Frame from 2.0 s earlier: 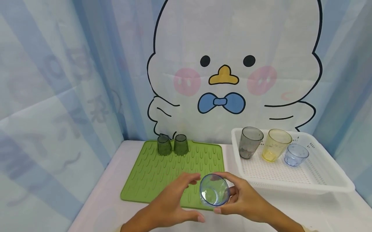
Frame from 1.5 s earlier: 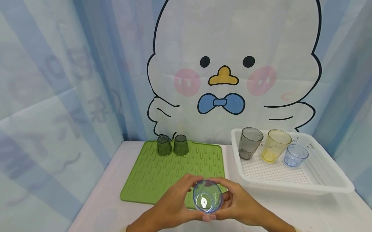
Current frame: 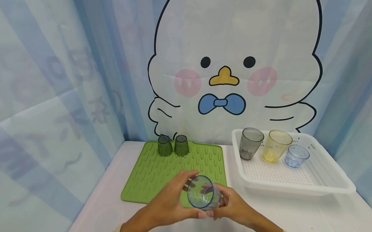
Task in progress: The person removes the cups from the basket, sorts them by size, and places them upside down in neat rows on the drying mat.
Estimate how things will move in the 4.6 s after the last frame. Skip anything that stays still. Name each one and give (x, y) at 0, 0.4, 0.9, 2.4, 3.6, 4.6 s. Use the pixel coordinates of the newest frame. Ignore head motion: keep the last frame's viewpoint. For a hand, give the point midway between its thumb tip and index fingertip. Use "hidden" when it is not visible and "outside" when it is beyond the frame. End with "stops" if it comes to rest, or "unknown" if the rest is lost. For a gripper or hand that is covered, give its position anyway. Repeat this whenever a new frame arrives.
small clear blue cup: (204, 193) (207, 194) (205, 193) (201, 181) (199, 151) (197, 147)
left hand: (204, 189) (201, 190) (200, 192) (152, 192) (139, 192) (139, 192)
right hand: (206, 197) (212, 193) (214, 188) (204, 173) (199, 144) (197, 141)

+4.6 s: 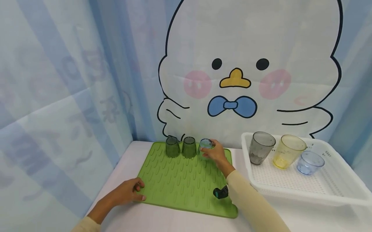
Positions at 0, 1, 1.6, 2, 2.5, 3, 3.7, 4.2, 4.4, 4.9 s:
small clear blue cup: (310, 163) (310, 163) (310, 163) (310, 163) (310, 163) (310, 163) (313, 165) (313, 165) (311, 165) (315, 169)
right hand: (205, 143) (207, 142) (211, 146) (217, 162) (279, 151) (313, 148) (315, 157) (312, 161) (311, 162) (314, 163)

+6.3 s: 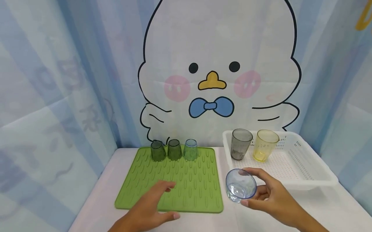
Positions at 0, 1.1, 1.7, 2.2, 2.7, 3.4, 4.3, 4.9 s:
small clear blue cup: (240, 186) (200, 217) (202, 214) (200, 215) (201, 213) (200, 204) (195, 190) (197, 175)
left hand: (180, 196) (202, 214) (204, 211) (201, 211) (199, 207) (196, 205) (175, 198) (146, 195)
right hand: (243, 184) (208, 212) (202, 213) (199, 217) (207, 211) (209, 199) (200, 183) (199, 168)

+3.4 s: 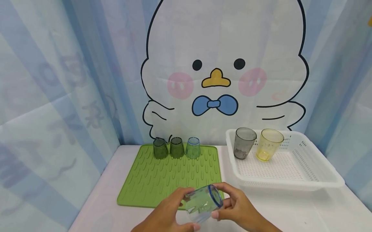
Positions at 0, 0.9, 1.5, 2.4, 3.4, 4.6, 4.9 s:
small clear blue cup: (203, 202) (198, 188) (200, 173) (203, 156) (208, 150) stops
left hand: (198, 203) (177, 196) (148, 193) (134, 193) stops
right hand: (211, 198) (203, 182) (201, 167) (204, 149) (209, 143) (210, 157) (208, 171)

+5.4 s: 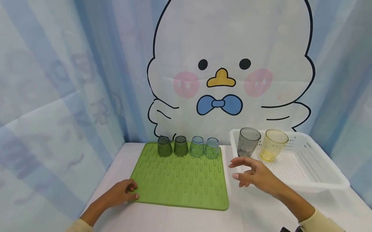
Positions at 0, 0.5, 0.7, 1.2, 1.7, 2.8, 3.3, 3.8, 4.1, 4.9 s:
tall clear yellow cup: (273, 145) (273, 145) (273, 145) (273, 146) (274, 148) (281, 152) (260, 177) (227, 198) (215, 202) (200, 200)
left hand: (140, 192) (140, 192) (140, 192) (141, 191) (141, 192) (149, 187) (170, 190) (191, 196) (197, 199) (202, 198)
right hand: (233, 167) (274, 129) (282, 126) (278, 139) (279, 141) (285, 144) (264, 174) (230, 194) (219, 199) (207, 199)

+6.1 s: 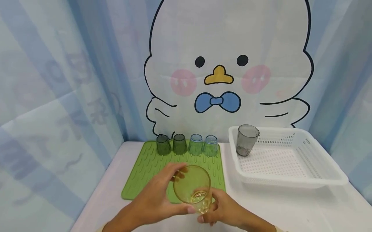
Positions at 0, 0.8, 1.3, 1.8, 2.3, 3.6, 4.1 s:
tall clear yellow cup: (194, 189) (203, 188) (201, 186) (198, 187) (198, 188) (190, 173) (171, 161)
left hand: (193, 183) (187, 182) (187, 189) (187, 193) (175, 187) (139, 187) (138, 188)
right hand: (197, 204) (218, 189) (219, 180) (210, 180) (206, 179) (192, 162) (170, 150)

